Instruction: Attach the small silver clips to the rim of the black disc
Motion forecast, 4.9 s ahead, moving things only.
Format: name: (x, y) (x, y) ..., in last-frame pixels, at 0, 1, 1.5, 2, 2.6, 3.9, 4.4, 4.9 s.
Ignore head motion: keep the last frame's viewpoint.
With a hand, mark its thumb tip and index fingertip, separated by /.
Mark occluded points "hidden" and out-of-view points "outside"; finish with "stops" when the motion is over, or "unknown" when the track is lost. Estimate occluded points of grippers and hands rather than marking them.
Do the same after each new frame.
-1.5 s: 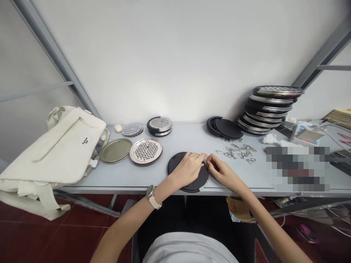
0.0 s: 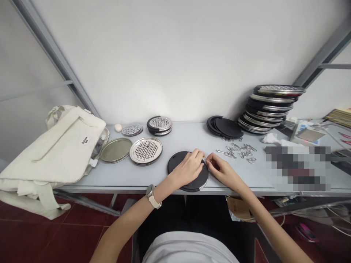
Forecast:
right hand: (207, 162)/(208, 165) (207, 162)/(210, 169) (207, 162)/(210, 170) (206, 162)/(212, 171) (206, 162)/(211, 171) (209, 159)/(214, 168) (206, 162)/(212, 169) (207, 162)/(213, 171)

